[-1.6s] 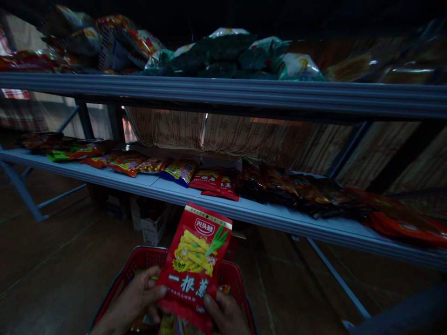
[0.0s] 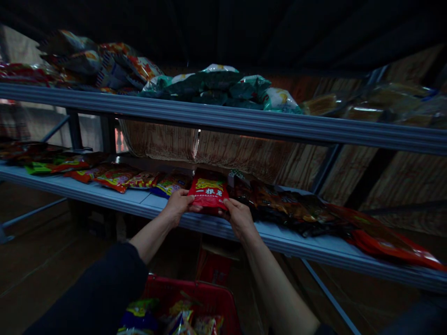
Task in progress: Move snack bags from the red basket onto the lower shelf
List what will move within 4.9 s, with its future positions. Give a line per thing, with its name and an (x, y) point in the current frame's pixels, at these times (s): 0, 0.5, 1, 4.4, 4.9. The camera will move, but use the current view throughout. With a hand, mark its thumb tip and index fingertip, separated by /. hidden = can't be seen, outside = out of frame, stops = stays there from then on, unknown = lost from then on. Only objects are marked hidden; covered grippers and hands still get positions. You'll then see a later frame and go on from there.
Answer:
right hand: (222, 198)/(221, 200) (219, 196)/(222, 192) (215, 204)/(220, 193) outside unknown

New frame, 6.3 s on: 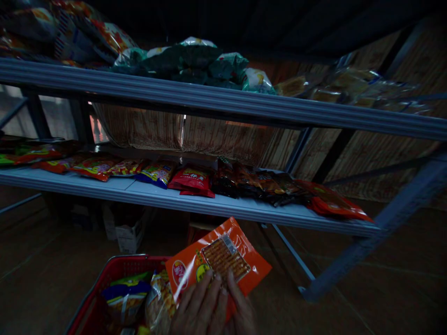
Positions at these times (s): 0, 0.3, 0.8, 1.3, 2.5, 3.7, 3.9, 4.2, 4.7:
orange spicy-strip packet: (218, 265) (212, 275) (209, 280) (207, 298) (207, 305) (222, 306) (220, 304) (217, 298) (205, 299)
left hand: (216, 311)/(229, 298) (175, 273)/(172, 260) (186, 269)/(189, 263) (206, 260)/(206, 263) (194, 253)/(196, 256) outside/(220, 313) outside/(219, 307) (181, 288)/(186, 277) (194, 281)/(199, 279)
right hand: (228, 275)/(218, 271) (219, 272)/(210, 261) (221, 275)/(217, 256) (214, 292)/(206, 282) (220, 299)/(209, 289) (246, 296)/(238, 265) (238, 291)/(222, 285) (232, 289)/(219, 282) (223, 284)/(211, 278)

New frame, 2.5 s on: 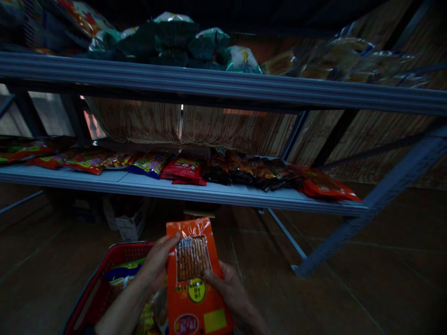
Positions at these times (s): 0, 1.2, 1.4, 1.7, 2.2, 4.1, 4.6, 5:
orange spicy-strip packet: (195, 277) (208, 278) (207, 276) (205, 272) (191, 272) (357, 192) (338, 183) (330, 184)
left hand: (183, 234)/(186, 237) (195, 321)/(204, 283) (196, 318)/(205, 278) (172, 264)/(178, 256) (181, 257)/(188, 256) (336, 193)/(341, 188) (328, 179)/(323, 173) unknown
right hand: (206, 271)/(198, 264) (229, 269)/(226, 243) (224, 265)/(211, 261) (219, 264)/(209, 259) (208, 259)/(199, 255) (376, 196)/(368, 187) (355, 184)/(348, 178) (349, 188)/(341, 182)

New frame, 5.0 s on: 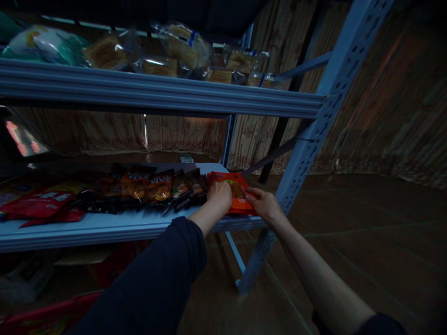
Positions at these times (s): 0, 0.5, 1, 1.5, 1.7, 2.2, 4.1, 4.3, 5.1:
orange spicy-strip packet: (233, 192) (230, 189) (231, 189) (228, 191) (228, 191) (228, 190) (220, 193) stops

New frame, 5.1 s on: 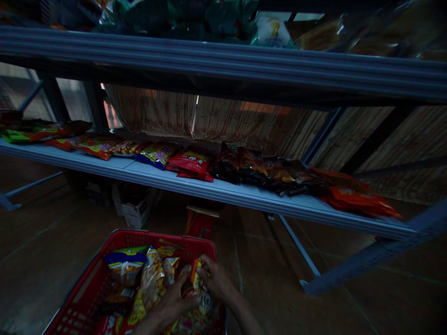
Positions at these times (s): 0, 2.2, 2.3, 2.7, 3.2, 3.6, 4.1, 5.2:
yellow striped shrimp-cracker bag: (198, 288) (184, 288) (183, 289) (182, 285) (182, 270) (179, 274) (186, 277) (192, 289)
clear snack bag with blue ends: (152, 279) (152, 279) (152, 279) (152, 279) (152, 279) (152, 279) (152, 279) (127, 285)
left hand: (199, 299)/(195, 270) (175, 254)/(177, 256) (176, 255)/(176, 255) (173, 247)/(175, 247) (174, 256)/(176, 248) (175, 258)/(176, 251) (179, 263)/(183, 259) (108, 281)/(122, 270)
right hand: (199, 269)/(198, 271) (196, 278)/(189, 269) (195, 279)/(189, 272) (195, 276)/(188, 271) (194, 265)/(190, 257) (200, 261)/(200, 251) (206, 254)/(203, 253) (198, 264)/(200, 260)

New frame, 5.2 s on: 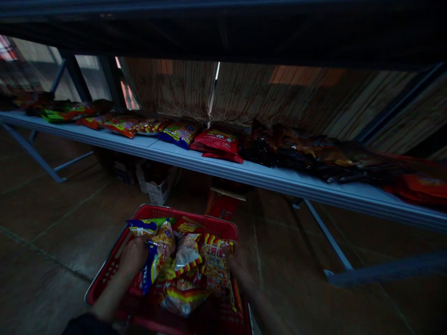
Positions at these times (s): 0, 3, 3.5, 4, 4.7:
yellow striped shrimp-cracker bag: (217, 265) (201, 240) (201, 240) (201, 240) hidden
clear snack bag with blue ends: (157, 253) (150, 232) stops
yellow striped snack bag: (187, 254) (184, 229) (181, 238) (170, 245) (175, 272)
red onion-stick snack bag: hidden hidden (191, 268) (209, 274) (211, 241)
left hand: (142, 248)/(152, 240) (173, 226)/(177, 223) (168, 235)/(173, 230) (160, 238)/(165, 235) (187, 237)/(189, 242)

